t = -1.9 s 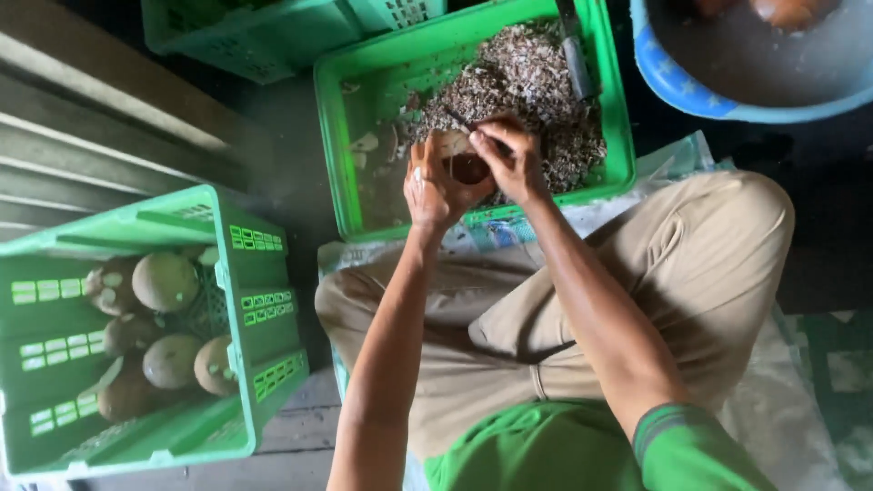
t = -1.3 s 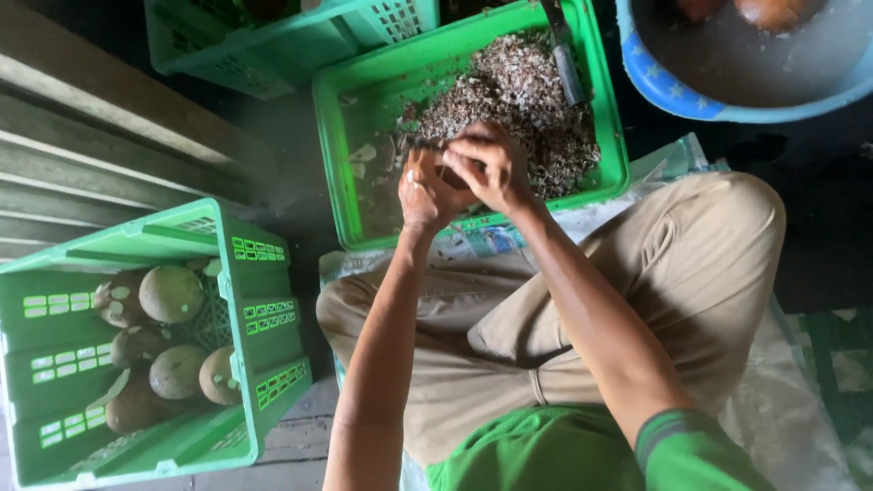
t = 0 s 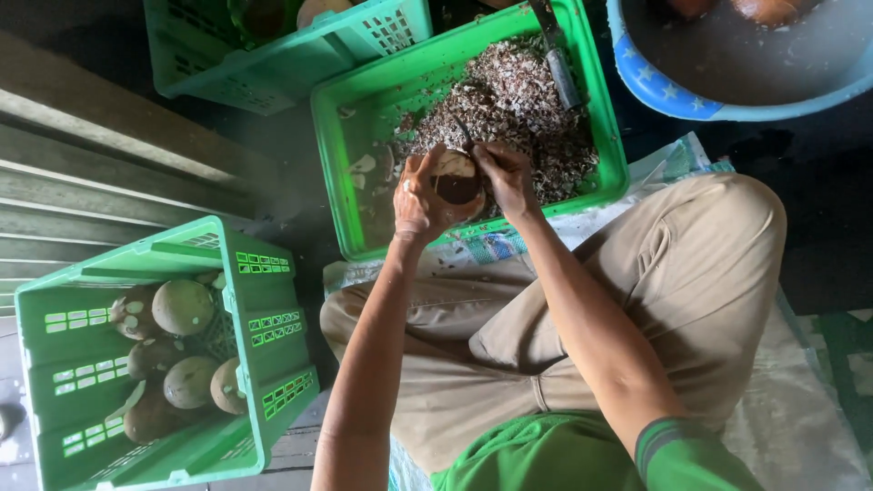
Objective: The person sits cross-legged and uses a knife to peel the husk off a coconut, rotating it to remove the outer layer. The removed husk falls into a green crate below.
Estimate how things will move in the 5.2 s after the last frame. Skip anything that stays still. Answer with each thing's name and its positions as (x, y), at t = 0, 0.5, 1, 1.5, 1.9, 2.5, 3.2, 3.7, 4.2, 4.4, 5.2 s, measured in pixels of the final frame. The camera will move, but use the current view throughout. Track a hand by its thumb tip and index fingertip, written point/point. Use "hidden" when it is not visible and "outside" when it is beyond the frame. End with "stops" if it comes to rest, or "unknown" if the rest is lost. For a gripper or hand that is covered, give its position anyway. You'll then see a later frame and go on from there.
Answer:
small dark peeling knife: (468, 139) (468, 143) (476, 144) (492, 125) (446, 142) (457, 141) (467, 141) (486, 139) (489, 138) stops
left hand: (480, 209)/(445, 146) (487, 203)/(444, 149) (473, 198)/(438, 143) (475, 229)/(439, 129) (479, 209)/(436, 150) (479, 203)/(438, 149) (480, 210)/(431, 151) (482, 206)/(423, 149) (484, 203)/(436, 165) (487, 206)/(435, 165) (478, 213)/(434, 149)
right hand: (472, 151)/(466, 154) (476, 153)/(472, 149) (474, 158)/(479, 153) (499, 138)/(497, 139) (455, 154)/(459, 153) (445, 144)/(447, 146) (473, 151)/(478, 148) (494, 150)/(491, 153) (426, 162)/(431, 157) (430, 159)/(431, 152) (493, 144)/(490, 146)

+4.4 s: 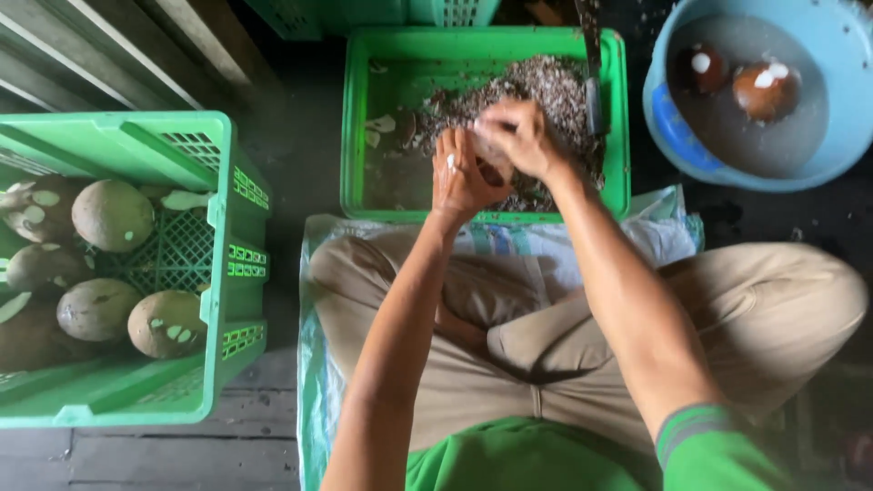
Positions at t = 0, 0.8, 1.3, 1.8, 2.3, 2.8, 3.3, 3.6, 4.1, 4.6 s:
small dark peeling knife: (531, 129) (535, 129) (515, 123) (493, 117) (518, 124) (530, 126) (485, 137) (478, 132) (484, 135) hidden
left hand: (507, 192)/(471, 138) (501, 195)/(479, 121) (503, 186)/(474, 122) (506, 181)/(471, 124) (510, 180)/(471, 126) (500, 199)/(477, 127) (502, 178)/(470, 121) (497, 190)/(475, 134) (499, 188)/(480, 127) (504, 189)/(473, 123)
right hand: (474, 129)/(476, 123) (531, 136)/(525, 137) (492, 136)/(493, 137) (501, 127)/(502, 126) (516, 137)/(514, 131) (532, 144)/(529, 145) (495, 146)/(495, 140) (489, 143)/(491, 140) (495, 141)/(495, 137) (516, 144)/(513, 142)

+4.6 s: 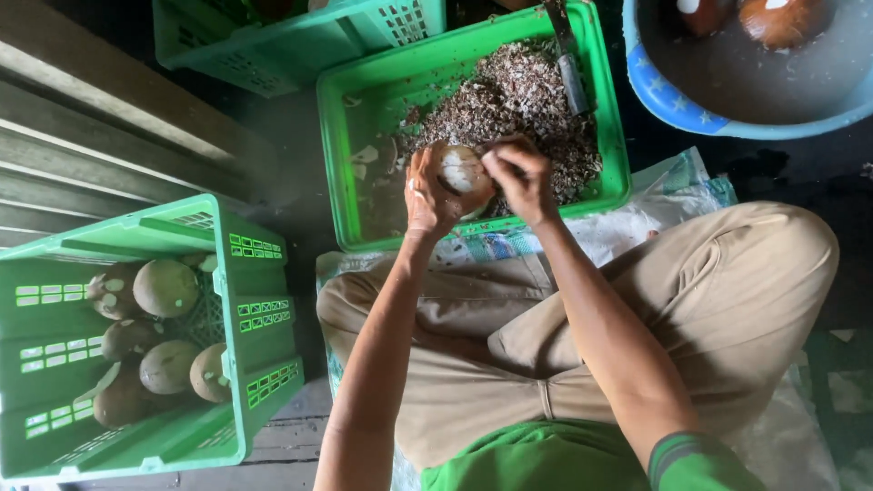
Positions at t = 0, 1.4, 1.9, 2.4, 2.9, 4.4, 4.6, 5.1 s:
small dark peeling knife: hidden (509, 125) (440, 153) (467, 139) (454, 165) (525, 113) (520, 122) (506, 129)
left hand: (489, 202)/(442, 144) (472, 224)/(452, 137) (488, 201)/(454, 146) (491, 203)/(450, 142) (486, 202)/(442, 143) (479, 222)/(454, 139) (479, 225)/(439, 130) (449, 225)/(466, 140)
right hand: (485, 157)/(483, 156) (510, 142)/(506, 136) (451, 167)/(455, 165) (475, 151)/(471, 149) (470, 175)/(469, 168) (524, 131)/(518, 135) (522, 141)/(518, 143) (506, 144)/(503, 139)

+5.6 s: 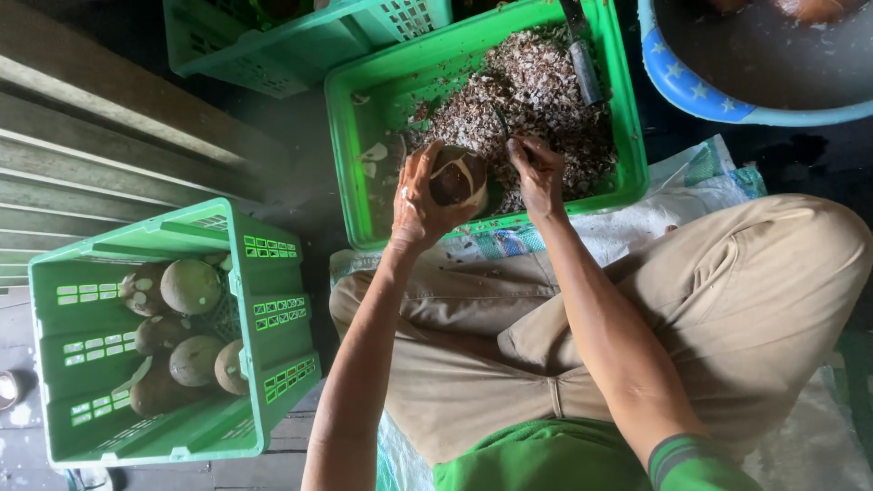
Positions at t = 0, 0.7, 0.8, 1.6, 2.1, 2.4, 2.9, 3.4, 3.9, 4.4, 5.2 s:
small dark peeling knife: (506, 128) (477, 143) (475, 144) (479, 144) (477, 144) (474, 146) (473, 143) (420, 176) (417, 163) (478, 149) (436, 158)
left hand: (476, 214)/(441, 142) (474, 222)/(430, 132) (471, 220)/(432, 127) (475, 213)/(424, 146) (475, 209)/(431, 144) (480, 207)/(416, 138) (484, 216)/(437, 146) (482, 202)/(436, 145) (484, 198)/(437, 153) (490, 215)/(431, 143) (489, 195)/(443, 141)
right hand: (507, 143)/(505, 139) (486, 159)/(483, 154) (485, 161)/(481, 156) (483, 159)/(480, 156) (484, 160)/(479, 157) (484, 164)/(481, 160) (480, 163)/(476, 156) (448, 174)/(443, 169) (442, 156)/(437, 161) (488, 159)/(487, 155) (457, 166)/(453, 159)

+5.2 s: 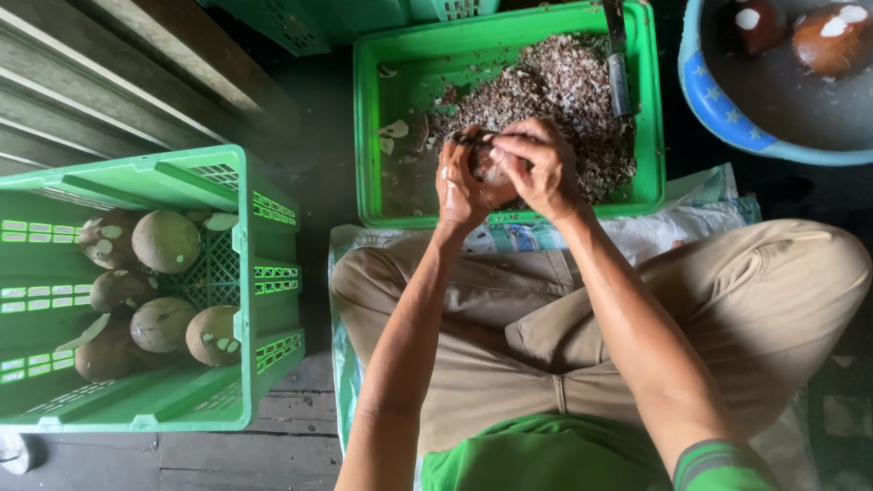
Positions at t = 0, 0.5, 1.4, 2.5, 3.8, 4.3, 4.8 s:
small dark peeling knife: (477, 139) (482, 130) (511, 122) (458, 155) (483, 129) (486, 122) (499, 125)
left hand: (517, 186)/(480, 126) (511, 188)/(476, 131) (514, 198)/(486, 125) (513, 182)/(485, 133) (513, 180)/(483, 133) (501, 174)/(479, 136) (516, 187)/(481, 128)
right hand: (498, 150)/(493, 143) (496, 140)/(496, 136) (516, 141)/(512, 138) (480, 159)/(481, 154) (503, 139)/(503, 135) (504, 133)/(502, 129) (513, 139)/(513, 133)

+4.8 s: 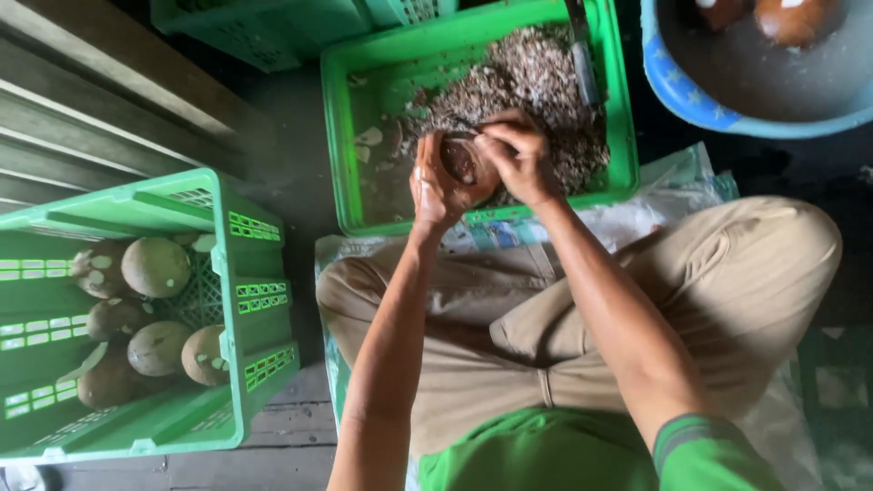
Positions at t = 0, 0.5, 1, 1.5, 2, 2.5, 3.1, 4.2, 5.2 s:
small dark peeling knife: (465, 127) (485, 127) (437, 154) (443, 148) (449, 141) (455, 135) (443, 147) (481, 127) (429, 125)
left hand: (490, 187)/(449, 130) (491, 189)/(452, 130) (485, 172)/(454, 131) (491, 178)/(456, 146) (495, 179)/(455, 142) (498, 187)/(459, 146) (479, 167)/(453, 126) (494, 183)/(455, 130) (496, 184)/(453, 136)
right hand: (480, 139)/(479, 134) (493, 139)/(487, 138) (453, 155)/(453, 154) (457, 140)/(459, 138) (458, 139)/(459, 137) (469, 141)/(470, 135) (460, 154)/(460, 151) (495, 143)/(493, 135) (450, 126)/(450, 130)

